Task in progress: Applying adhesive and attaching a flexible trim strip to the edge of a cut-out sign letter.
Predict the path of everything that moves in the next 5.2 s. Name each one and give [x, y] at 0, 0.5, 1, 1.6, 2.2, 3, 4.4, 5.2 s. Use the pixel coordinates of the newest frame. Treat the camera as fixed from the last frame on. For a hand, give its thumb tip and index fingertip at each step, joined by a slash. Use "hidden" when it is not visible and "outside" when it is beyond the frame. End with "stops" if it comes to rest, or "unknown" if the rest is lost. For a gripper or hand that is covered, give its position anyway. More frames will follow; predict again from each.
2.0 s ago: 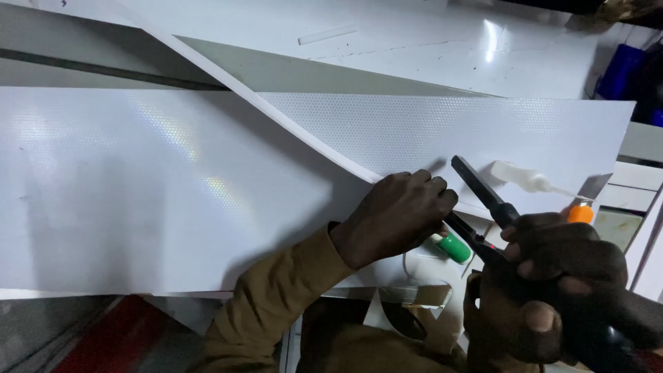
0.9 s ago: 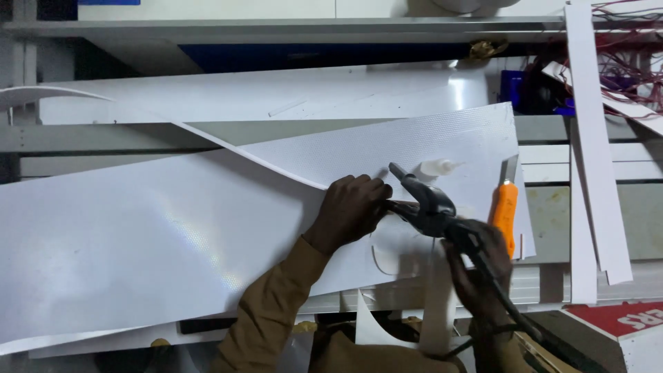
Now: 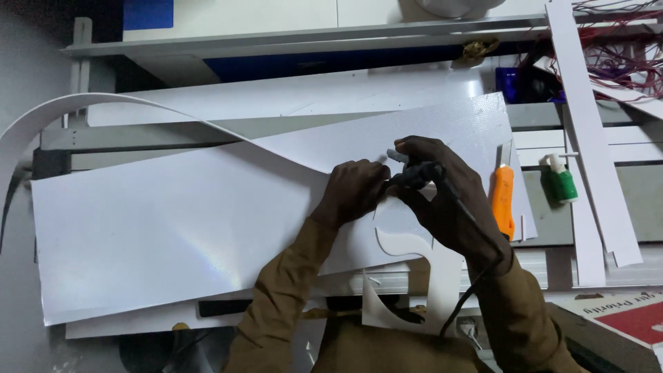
black hair straightener: [414, 173] [417, 169] [416, 166] [421, 156] [421, 150] [410, 128] [397, 121] [396, 122]
white cut-out letter E: [425, 254] [424, 257] [424, 256] [428, 249] [427, 251] [427, 225] stops
long flexible white trim strip: [205, 122] [211, 123] [216, 127] [217, 125] [220, 127] [215, 108] [209, 123] [210, 125]
left hand: [390, 184]/[380, 180] [383, 182]/[379, 184] [388, 186]/[382, 184] [389, 184]/[387, 178] [385, 180]/[387, 174] [366, 150]/[377, 144] [377, 162]/[375, 150] [375, 157]/[378, 151]
right hand: [389, 190]/[402, 149] [390, 184]/[403, 147] [389, 178]/[399, 147] [394, 173]/[403, 133] [399, 173]/[407, 135] [386, 153]/[401, 116] [373, 145]/[382, 105] [376, 143]/[378, 105]

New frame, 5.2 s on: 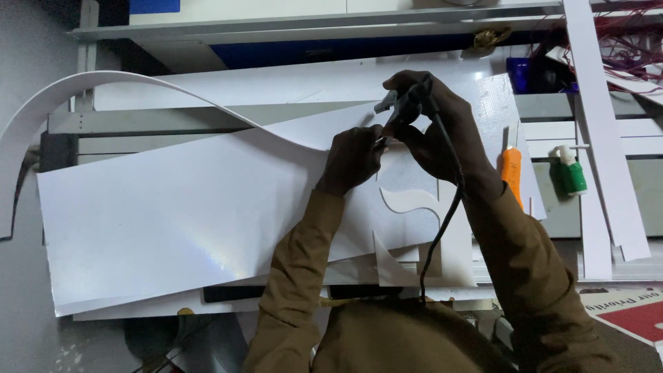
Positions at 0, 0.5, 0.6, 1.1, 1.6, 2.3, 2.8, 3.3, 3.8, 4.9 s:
black hair straightener: [406, 106] [553, 153] [590, 128] [534, 156] [549, 152] stops
white cut-out letter E: [432, 207] [434, 209] [434, 210] [434, 210] [432, 210] [357, 216] [369, 217] [383, 192] [380, 193] [370, 196]
long flexible white trim strip: [218, 107] [222, 114] [224, 115] [230, 119] [230, 120] [247, 115] [252, 114] [262, 124] [257, 137] [240, 120]
left hand: [382, 143]/[386, 137] [367, 144]/[382, 133] [360, 147]/[382, 134] [361, 145]/[382, 135] [371, 138]/[381, 135] [402, 152]/[405, 151] [377, 164]/[382, 163] [387, 147]/[389, 161] [384, 152]/[385, 164] [382, 149]/[388, 162]
right hand: [386, 124]/[390, 84] [530, 165]/[623, 145] [602, 142]/outside [559, 205]/[566, 180] [460, 238]/[451, 222] [379, 257]/[367, 246] [424, 179]/[425, 162] [421, 191]/[414, 163] [418, 186]/[417, 165] [441, 141]/[468, 107]

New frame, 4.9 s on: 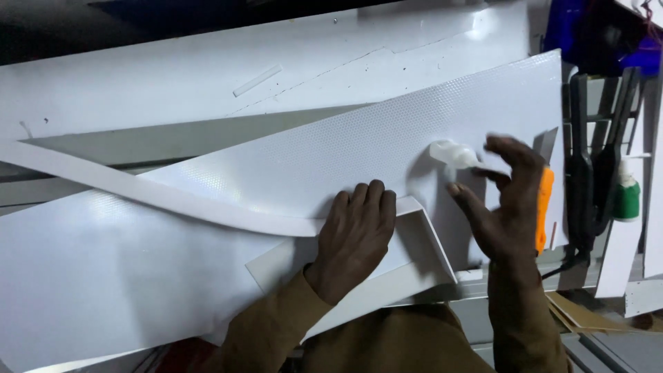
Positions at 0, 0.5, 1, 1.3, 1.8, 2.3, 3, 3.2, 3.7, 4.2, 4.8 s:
white cut-out letter E: [357, 275] [353, 291] [350, 289] [353, 290] [358, 291] [361, 293] [362, 292] [364, 291] [372, 302] [373, 303] [375, 310]
long flexible white trim strip: [155, 195] [135, 197] [137, 202] [141, 199] [145, 199] [147, 201] [149, 202] [152, 203] [140, 233] [125, 246] [128, 248]
translucent white glue bottle: [454, 154] [469, 267] [434, 256] [432, 253] [434, 254] [427, 258] [475, 272] [500, 244] [463, 195] stops
small green spray bottle: [627, 196] [627, 196] [627, 196] [627, 196] [627, 196] [627, 196] [627, 196] [627, 196] [627, 196] [658, 208] [471, 280]
left hand: [370, 202]/[380, 216] [375, 216]/[380, 206] [381, 209]/[379, 203] [381, 209]/[378, 202] [380, 213]/[377, 204] [379, 217]/[379, 202] [381, 219]/[381, 202] [382, 219]/[383, 203] [420, 224]/[384, 217] [424, 220]/[385, 218] [424, 224]/[398, 211]
right hand: [452, 187]/[497, 142] [458, 279]/[482, 262] [439, 259]/[441, 260] [439, 259]/[438, 258] [433, 260]/[438, 257] [426, 264]/[433, 260] [460, 273]/[487, 272] [485, 251]/[523, 235] [541, 217]/[559, 202] outside [490, 291]/[470, 295]

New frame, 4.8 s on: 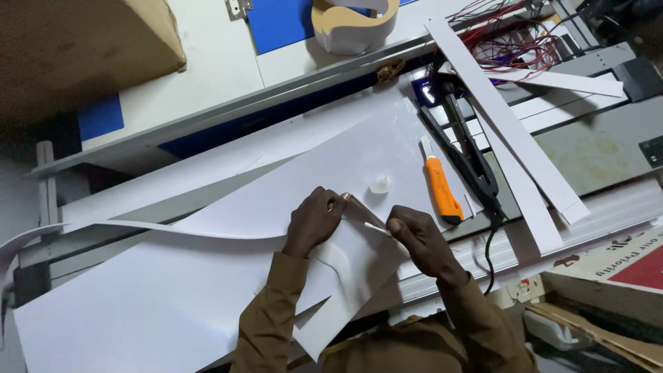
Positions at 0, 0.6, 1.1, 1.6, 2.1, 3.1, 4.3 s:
white cut-out letter E: [340, 280] [337, 276] [325, 259] [314, 240] [314, 241] [308, 246] [308, 265]
long flexible white trim strip: [166, 228] [165, 225] [178, 203] [195, 199] [203, 203] [185, 200] [184, 209]
small green spray bottle: [399, 233] [431, 189] [393, 166] stops
left hand: [346, 196]/[340, 204] [347, 192]/[342, 203] [348, 195]/[341, 203] [313, 197]/[323, 209] [316, 210]/[322, 215] [317, 205]/[322, 212] [318, 224]/[323, 215]
right hand: [391, 218]/[395, 238] [424, 183]/[422, 188] [366, 211]/[368, 203] [369, 219]/[373, 216] [373, 223]/[376, 218] [367, 207]/[369, 210] [353, 203]/[355, 210]

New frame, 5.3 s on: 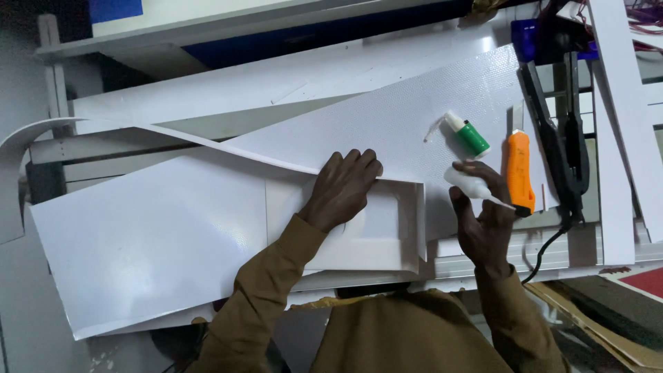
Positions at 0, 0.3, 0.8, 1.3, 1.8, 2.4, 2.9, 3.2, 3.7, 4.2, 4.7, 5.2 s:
long flexible white trim strip: [202, 142] [192, 140] [193, 139] [193, 138] [195, 138] [198, 139] [193, 140] [188, 140] [189, 138] [193, 144] [191, 151] [193, 156]
translucent white glue bottle: [468, 183] [446, 219] [416, 211] [419, 212] [415, 212] [420, 218] [491, 174] [490, 105] [480, 107] stops
small green spray bottle: [469, 136] [469, 136] [469, 136] [469, 136] [469, 136] [469, 136] [469, 136] [469, 136] [469, 143] [447, 216] [434, 216] [440, 192]
left hand: [365, 179]/[370, 178] [370, 176]/[372, 178] [371, 174]/[369, 179] [370, 175]/[369, 179] [374, 176]/[371, 176] [369, 177]/[371, 176] [363, 181]/[370, 177] [375, 180]/[373, 178] [372, 178]/[371, 178] [376, 181]/[371, 177] [399, 181]/[373, 182] [395, 178]/[372, 182]
right hand: [453, 185]/[463, 169] [430, 225]/[439, 200] [408, 212]/[414, 205] [413, 213]/[417, 206] [408, 214]/[414, 207] [409, 218]/[420, 212] [472, 182]/[497, 156] [482, 110]/[498, 90] [461, 162]/[484, 112] [424, 229]/[427, 208] [421, 210]/[427, 217] [439, 201]/[441, 178]

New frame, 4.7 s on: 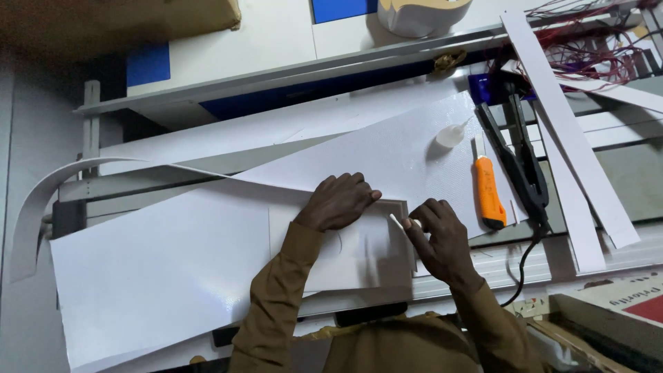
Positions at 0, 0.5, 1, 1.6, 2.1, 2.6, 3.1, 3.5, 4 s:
black hair straightener: [518, 166] [518, 166] [518, 166] [529, 175] [557, 227] [596, 246] [617, 247] [532, 241] [540, 264]
long flexible white trim strip: [210, 173] [212, 177] [226, 185] [228, 195] [219, 201] [222, 197] [217, 198] [218, 194] [216, 199]
small green spray bottle: [418, 226] [422, 206] [415, 205] stops
right hand: [405, 217]/[412, 226] [421, 211]/[420, 191] [487, 205]/[492, 190] [544, 235]/[538, 197] [573, 258]/[574, 253] outside outside [558, 241]/[583, 245] [550, 323]/[521, 264]

